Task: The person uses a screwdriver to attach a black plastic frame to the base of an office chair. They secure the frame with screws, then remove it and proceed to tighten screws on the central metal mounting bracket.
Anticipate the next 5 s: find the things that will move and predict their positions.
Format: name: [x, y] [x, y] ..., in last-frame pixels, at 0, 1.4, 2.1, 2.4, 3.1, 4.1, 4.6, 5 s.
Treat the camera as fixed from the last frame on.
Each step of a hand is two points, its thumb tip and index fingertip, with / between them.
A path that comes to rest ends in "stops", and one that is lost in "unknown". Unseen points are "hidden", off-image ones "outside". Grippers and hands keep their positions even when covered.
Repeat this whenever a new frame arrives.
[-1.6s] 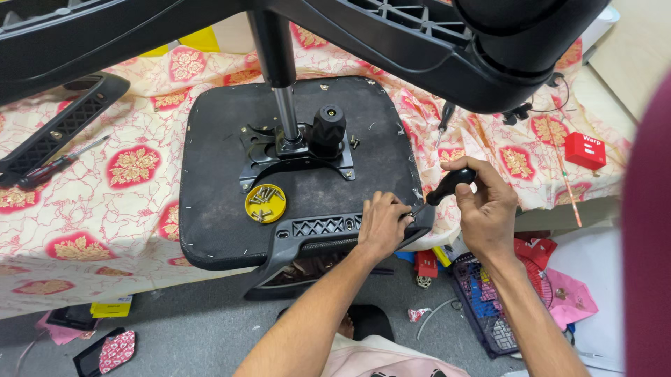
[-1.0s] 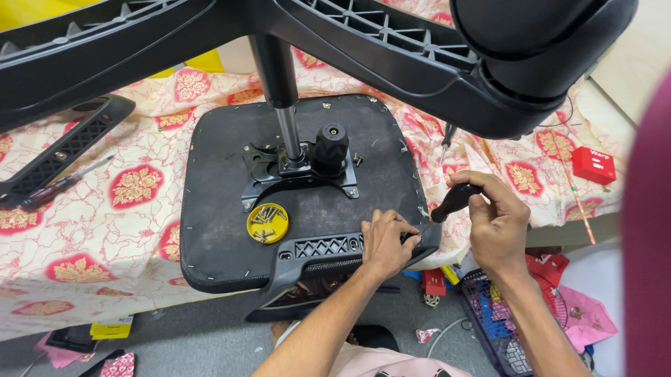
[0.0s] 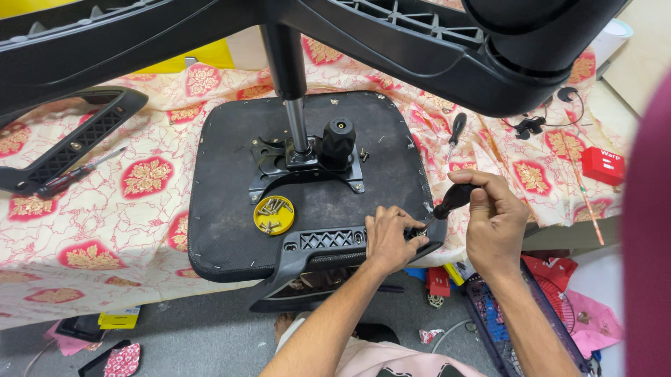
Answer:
right hand: [472, 183]/[458, 176] [461, 188]/[466, 168] [476, 185]/[468, 166] [459, 185]/[465, 165] [464, 185]/[455, 172] [444, 185]/[446, 168] [443, 191]/[448, 171] [469, 185]/[460, 170]

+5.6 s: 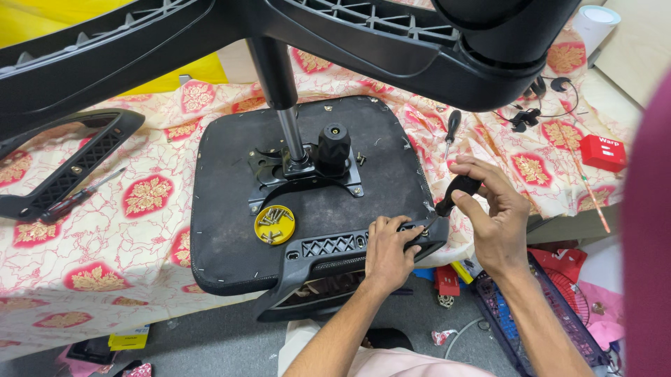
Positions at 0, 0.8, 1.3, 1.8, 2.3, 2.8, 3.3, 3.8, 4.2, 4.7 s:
right hand: [458, 195]/[455, 170] [448, 184]/[447, 164] [442, 187]/[442, 168] [441, 186]/[442, 171] [447, 190]/[447, 176] [472, 180]/[460, 167] [459, 186]/[458, 166] [443, 192]/[447, 174] [470, 181]/[456, 169] [462, 186]/[459, 167]

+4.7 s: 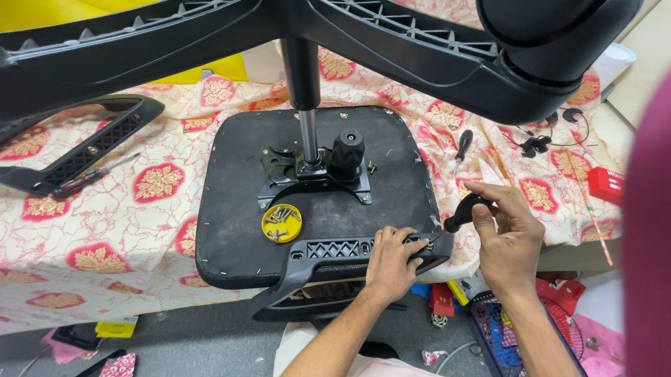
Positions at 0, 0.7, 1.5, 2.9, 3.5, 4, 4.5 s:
right hand: [472, 203]/[471, 184] [464, 205]/[466, 183] [478, 201]/[468, 189] [465, 204]/[469, 185] [471, 204]/[473, 189] [483, 201]/[474, 186] [494, 194]/[484, 182]

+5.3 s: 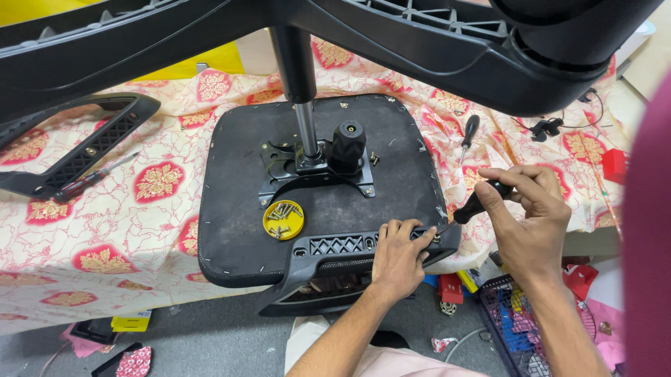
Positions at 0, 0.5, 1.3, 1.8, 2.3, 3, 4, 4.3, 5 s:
right hand: [482, 188]/[486, 173] [472, 187]/[469, 171] [472, 190]/[472, 170] [456, 187]/[458, 177] [474, 195]/[470, 182] [465, 201]/[469, 182] [490, 192]/[479, 176] [461, 200]/[466, 178] [475, 197]/[474, 177]

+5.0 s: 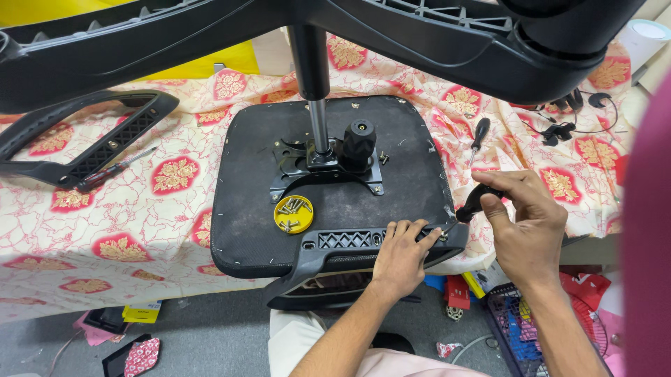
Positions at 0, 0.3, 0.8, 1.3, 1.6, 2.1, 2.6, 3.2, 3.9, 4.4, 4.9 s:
left hand: [424, 254]/[438, 230] [424, 255]/[439, 231] [423, 254]/[437, 230] [447, 243]/[442, 233] [444, 239]/[444, 233] [448, 238]/[444, 231] [449, 240]/[443, 230] stops
right hand: [481, 195]/[480, 175] [491, 186]/[481, 172] [489, 196]/[474, 177] [477, 197]/[469, 178] [470, 202]/[467, 185] [489, 193]/[478, 178] [488, 191]/[476, 171] [484, 197]/[471, 177] [486, 195]/[471, 181] [486, 188]/[474, 172] [491, 188]/[483, 173]

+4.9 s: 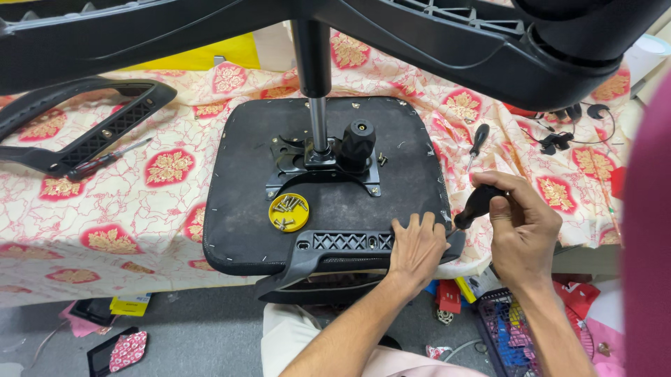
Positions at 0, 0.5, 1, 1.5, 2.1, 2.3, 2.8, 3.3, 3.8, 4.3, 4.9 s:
right hand: [491, 192]/[483, 177] [479, 203]/[485, 180] [469, 211]/[477, 188] [474, 214]/[481, 191] [473, 212]/[481, 189] [488, 208]/[482, 188] [486, 210]/[481, 187] [481, 210]/[483, 185] [482, 208]/[486, 185] [480, 208]/[489, 186] [472, 212]/[484, 188]

